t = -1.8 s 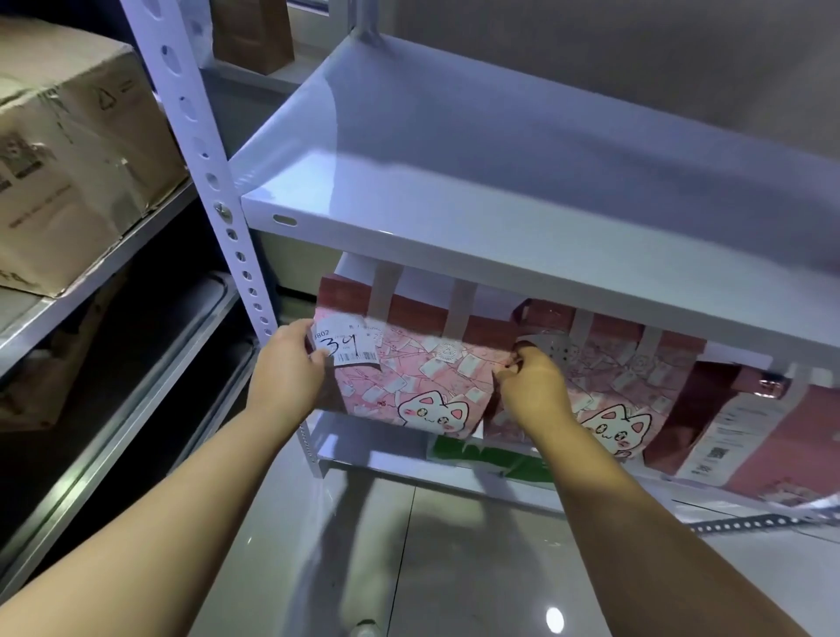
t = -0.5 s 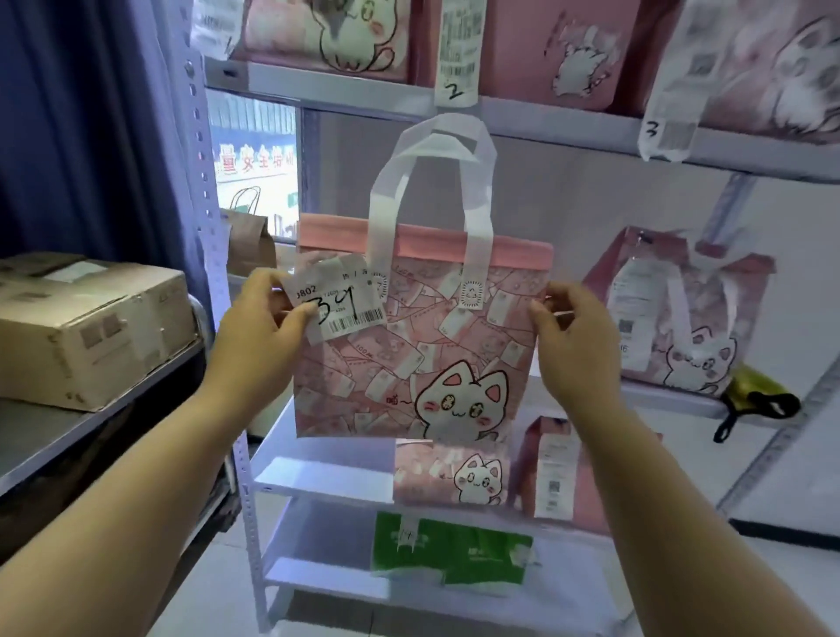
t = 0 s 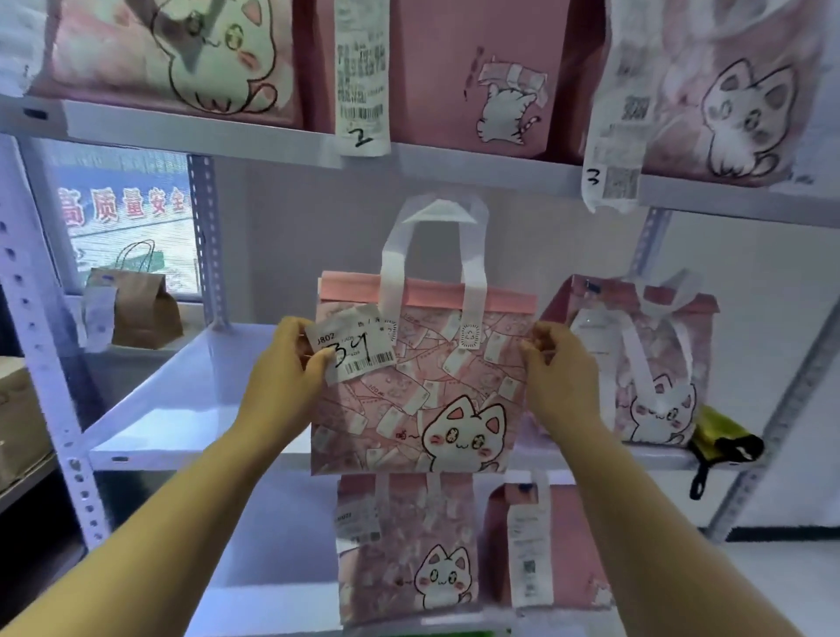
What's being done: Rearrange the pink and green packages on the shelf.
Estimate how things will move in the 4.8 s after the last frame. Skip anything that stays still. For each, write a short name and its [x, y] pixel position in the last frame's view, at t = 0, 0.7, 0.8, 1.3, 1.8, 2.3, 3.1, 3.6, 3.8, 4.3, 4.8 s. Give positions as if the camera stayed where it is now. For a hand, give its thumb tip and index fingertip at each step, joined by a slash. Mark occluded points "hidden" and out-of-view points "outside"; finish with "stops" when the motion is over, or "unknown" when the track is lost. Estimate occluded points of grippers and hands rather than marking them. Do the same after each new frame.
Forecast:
pink cat-print bag labeled 34: [420, 377] [433, 363] [443, 358] [455, 349] [464, 351] stops
left hand: [329, 343]/[319, 336] [366, 367]/[366, 373] [381, 372]/[377, 369] [398, 372]/[388, 361] [372, 436]/[356, 424] outside outside outside outside outside outside
right hand: [529, 337]/[524, 321] [515, 404]/[518, 394] [524, 400]/[527, 389] [534, 387]/[543, 376] [541, 444]/[541, 441] outside outside outside outside outside outside

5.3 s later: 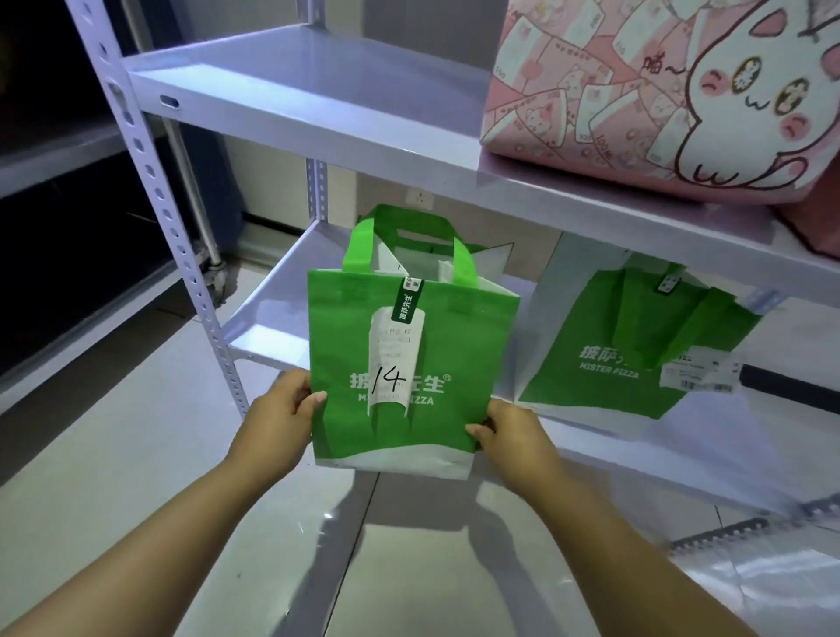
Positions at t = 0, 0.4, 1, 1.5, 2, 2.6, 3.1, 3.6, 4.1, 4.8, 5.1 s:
green pizza bag labeled 14: [404, 374] [309, 427] hidden hidden hidden hidden hidden hidden hidden hidden hidden
left hand: [316, 391]/[326, 391] [131, 491]/[146, 500] unknown
right hand: [472, 423]/[479, 436] [444, 472]/[430, 471] unknown

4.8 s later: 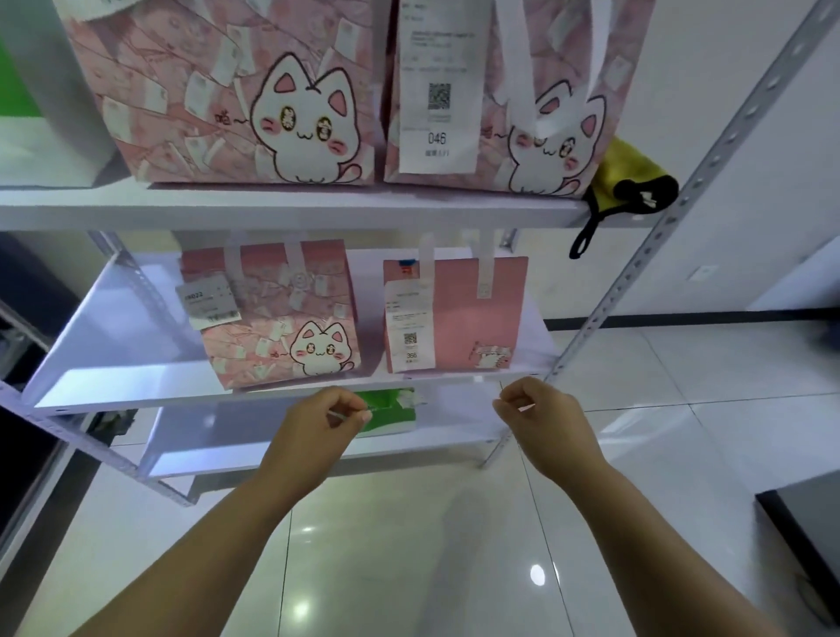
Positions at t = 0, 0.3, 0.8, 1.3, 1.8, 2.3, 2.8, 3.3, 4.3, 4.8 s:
plain pink bag with long receipt: [454, 315] [454, 315] [453, 312] [469, 357] [388, 423] [143, 417] [76, 377] [120, 350] [147, 323] [147, 323]
left hand: [369, 413]/[367, 415] [400, 367]/[393, 351] [401, 343]/[397, 327] [398, 380]/[397, 379] [284, 472]/[284, 473] outside outside outside [51, 418]/[57, 405] [243, 502]/[247, 494]
right hand: [497, 398]/[500, 399] [520, 371]/[523, 367] [507, 342]/[516, 322] [555, 379]/[541, 377] [489, 440]/[477, 432] [238, 421]/[236, 421] [119, 398]/[141, 380] [141, 389]/[153, 360] [200, 407]/[213, 398] [379, 477]/[381, 470]

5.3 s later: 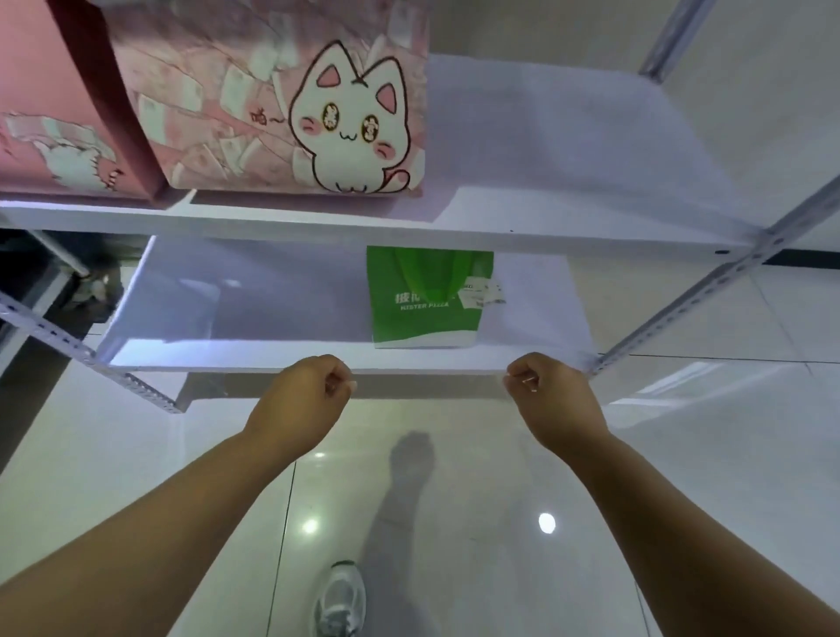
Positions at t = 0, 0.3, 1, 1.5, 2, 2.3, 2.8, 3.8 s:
green pizza bag with barcode tag: [428, 297] [428, 297] [427, 296] [448, 382] [508, 420] [573, 371] [750, 129] [603, 53]
left hand: [349, 379]/[353, 381] [371, 355]/[369, 350] [382, 338]/[381, 323] [391, 420]/[398, 407] [419, 463]/[431, 447] [447, 439]/[465, 422] [520, 285]/[530, 271] [491, 141]/[456, 149]
right hand: [509, 376]/[507, 370] [483, 364]/[485, 358] [473, 346]/[469, 326] [501, 419]/[494, 419] [564, 471]/[557, 459] [639, 452]/[628, 437] [819, 307]/[798, 288] [681, 168]/[667, 175]

